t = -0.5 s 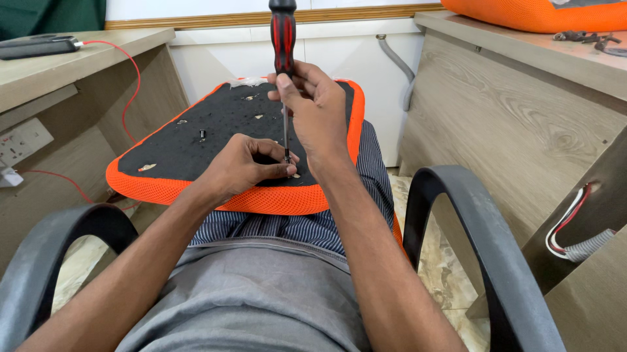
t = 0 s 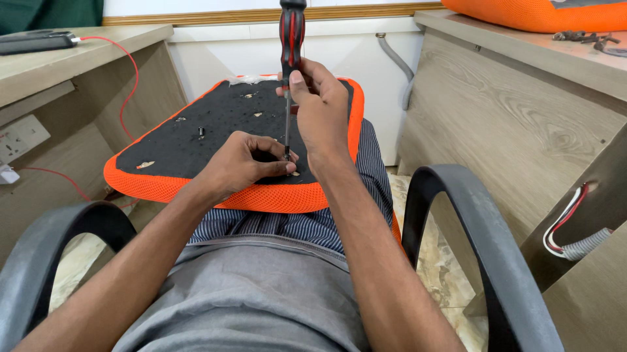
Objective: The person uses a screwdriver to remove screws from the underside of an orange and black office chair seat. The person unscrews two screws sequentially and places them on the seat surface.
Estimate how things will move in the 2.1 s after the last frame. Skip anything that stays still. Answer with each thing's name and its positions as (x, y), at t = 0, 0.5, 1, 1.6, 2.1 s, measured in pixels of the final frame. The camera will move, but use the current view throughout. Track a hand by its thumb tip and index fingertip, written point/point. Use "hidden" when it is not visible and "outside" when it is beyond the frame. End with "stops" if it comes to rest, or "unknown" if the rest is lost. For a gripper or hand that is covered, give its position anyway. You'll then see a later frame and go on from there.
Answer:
right hand: (293, 71)/(286, 61) (288, 64)/(284, 57) (278, 70)/(283, 60) (276, 73)/(278, 64) (290, 70)/(283, 61)

